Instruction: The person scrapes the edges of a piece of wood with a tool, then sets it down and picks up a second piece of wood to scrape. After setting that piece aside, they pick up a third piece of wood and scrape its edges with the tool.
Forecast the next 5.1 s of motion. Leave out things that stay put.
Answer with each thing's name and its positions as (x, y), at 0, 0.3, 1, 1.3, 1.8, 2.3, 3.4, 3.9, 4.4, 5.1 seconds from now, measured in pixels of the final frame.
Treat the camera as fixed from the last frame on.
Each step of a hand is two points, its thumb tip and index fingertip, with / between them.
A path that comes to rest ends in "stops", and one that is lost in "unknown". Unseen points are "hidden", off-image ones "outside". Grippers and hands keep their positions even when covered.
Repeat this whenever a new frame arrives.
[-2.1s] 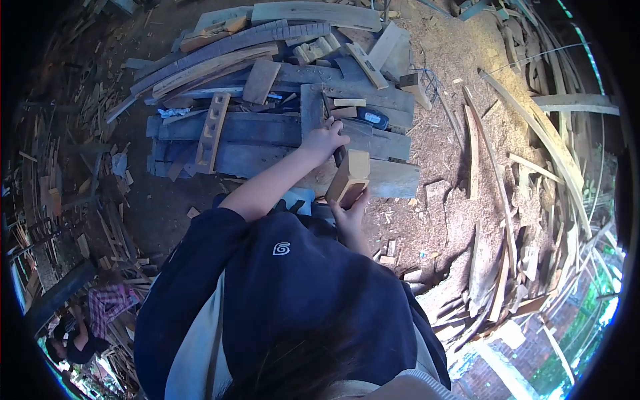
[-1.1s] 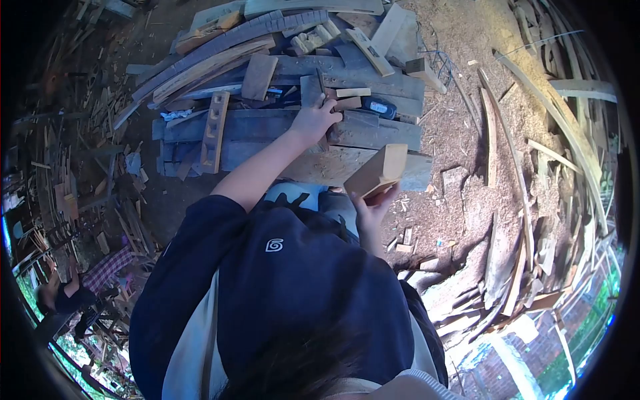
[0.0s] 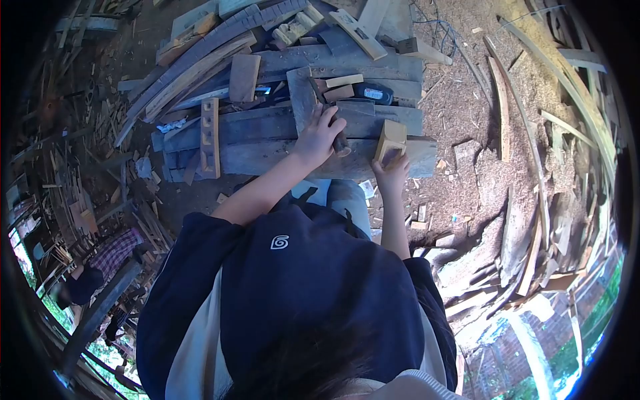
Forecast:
tan wooden block with a rectangular hole: (391, 142) (391, 143) (362, 180) (354, 167) (346, 170) (396, 149) stops
chisel with a dark handle: (329, 119) (331, 118) (330, 119) (330, 119) (311, 111) (347, 154) (324, 115) (316, 109) (318, 103) (318, 108)
left hand: (331, 143)/(342, 124) (334, 143)/(343, 124) (331, 133)/(342, 124) (331, 132)/(341, 126) (302, 116)/(316, 112) (342, 169)/(356, 168) (288, 61)/(275, 49) stops
right hand: (373, 162)/(404, 154) (374, 161)/(402, 156) (336, 199)/(370, 172) (334, 190)/(364, 173) (318, 194)/(356, 171) (377, 160)/(408, 158) (320, 119)/(323, 106) (313, 118)/(316, 104) (316, 107)/(316, 100) (315, 118)/(318, 102)

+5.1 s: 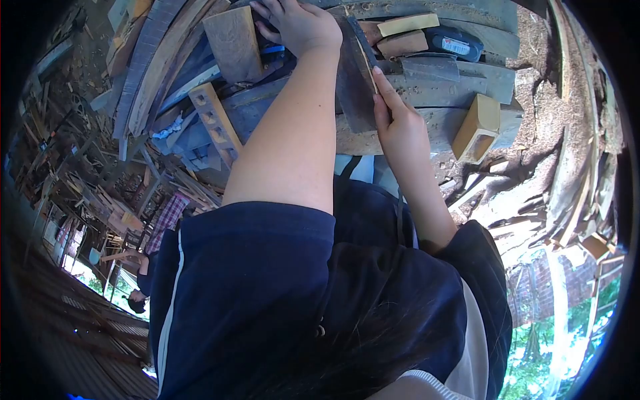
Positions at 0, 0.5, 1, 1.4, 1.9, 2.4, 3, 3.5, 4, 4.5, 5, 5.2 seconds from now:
chisel with a dark handle: (378, 82) (380, 80) (384, 71) (382, 78) (389, 70) (388, 70) (383, 67) (377, 68) (376, 65) (369, 73) (384, 77) (383, 82)
right hand: (376, 99)/(376, 70) (376, 96)/(374, 71) (380, 87)/(380, 62) (378, 96)/(376, 70) (390, 88)/(385, 62) (387, 89)/(383, 60) (385, 89)/(384, 64) (377, 90)/(376, 66) (376, 87)/(374, 63) (364, 73)/(362, 52) (389, 83)/(380, 66) (388, 85)/(378, 66)

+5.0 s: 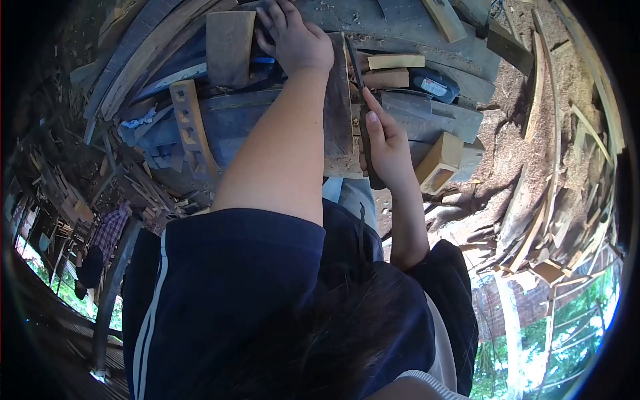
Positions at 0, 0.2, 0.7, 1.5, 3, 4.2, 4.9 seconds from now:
chisel with a dark handle: (364, 107) (362, 111) (357, 103) (360, 108) (365, 136) (357, 112) (376, 146)
thin rectangular board, grey on one face and tan on the other: (338, 94) (337, 93) (336, 91) (336, 94) hidden (325, 96) (330, 99)
right hand: (369, 114)/(362, 96) (367, 115)/(360, 96) (363, 97)/(355, 82) (353, 121)/(358, 96) (365, 140)/(358, 119) (350, 139)/(357, 112) (368, 181)/(379, 157)

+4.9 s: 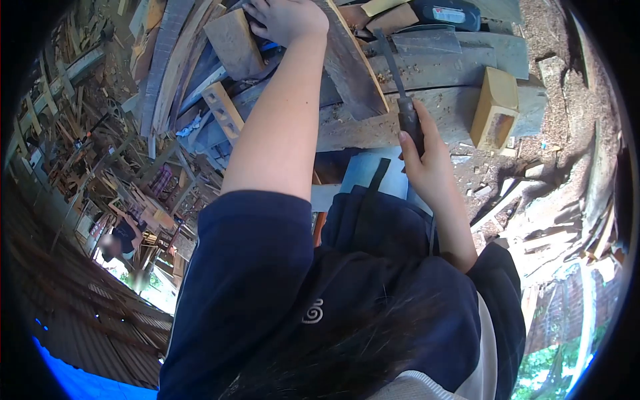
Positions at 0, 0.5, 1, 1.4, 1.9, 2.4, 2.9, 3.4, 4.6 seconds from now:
chisel with a dark handle: (403, 95) (446, 144) (471, 167) (503, 188) (511, 210) (511, 220) (506, 210) (500, 198) (513, 242)
thin rectangular board, grey on one face and tan on the other: (348, 62) (344, 50) (358, 68) (375, 85) (376, 82) (374, 82) (367, 75) (365, 73) (337, 56)
left hand: outside (375, 68)/(312, 44) (340, 80)/(339, 62) (340, 41)/(345, 7) (380, 49)/(409, 38) (331, 16)/outside (346, 4)/outside (357, 55)/(330, 29) (321, 65)/(326, 71)
right hand: (403, 137)/(413, 109) (432, 178)/(447, 156) (453, 199)/(474, 177) (484, 211)/(501, 197) (491, 224)/(508, 216) (492, 231)/(507, 224) (488, 224)/(503, 216) (482, 216)/(497, 206) (485, 260)/(499, 234)

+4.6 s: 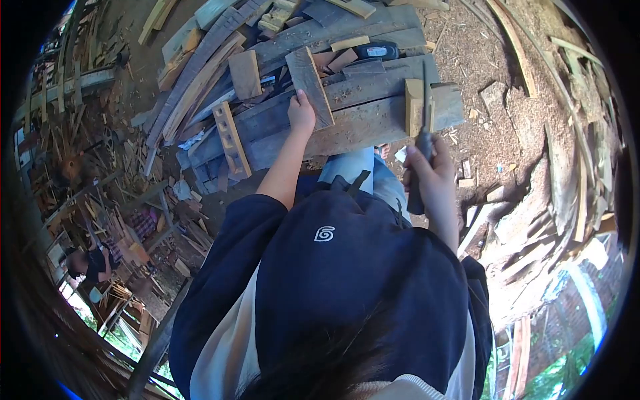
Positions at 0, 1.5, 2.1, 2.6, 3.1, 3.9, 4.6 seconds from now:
chisel with a dark handle: (425, 133) (340, 134) (338, 133) (336, 123) (335, 127) (334, 117) (337, 128)
thin rectangular board, grey on one face and tan on the other: (310, 89) (316, 99) stops
left hand: (300, 88)/(302, 97) (289, 62)/(289, 50) stops
right hand: (409, 146)/(417, 138) (338, 145)/(340, 123) (335, 145)/(338, 123) (333, 133)/(336, 116) (332, 138)/(334, 117) (333, 127)/(333, 107) (337, 137)/(337, 119)

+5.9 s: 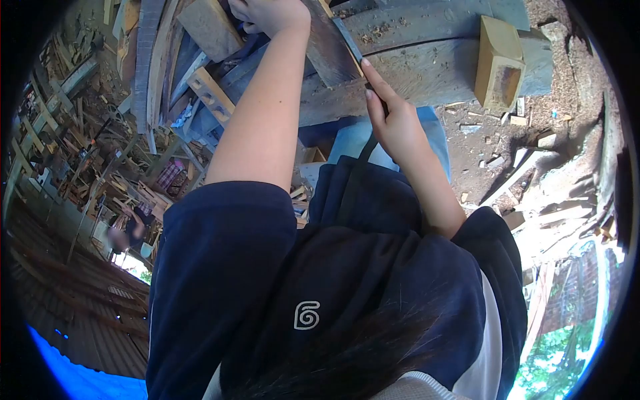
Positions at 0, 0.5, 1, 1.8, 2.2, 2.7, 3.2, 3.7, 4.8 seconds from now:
chisel with a dark handle: (369, 79) (364, 71) (365, 74) (359, 68) (347, 44) (360, 62) (357, 63) (358, 67) (360, 56)
right hand: (367, 95)/(365, 63) (363, 84)/(358, 56) (362, 91)/(359, 58) (358, 87)/(354, 57) (350, 74)/(347, 41) (353, 81)/(351, 46) (355, 88)/(354, 56) (353, 85)/(352, 50) (360, 72)/(353, 43)

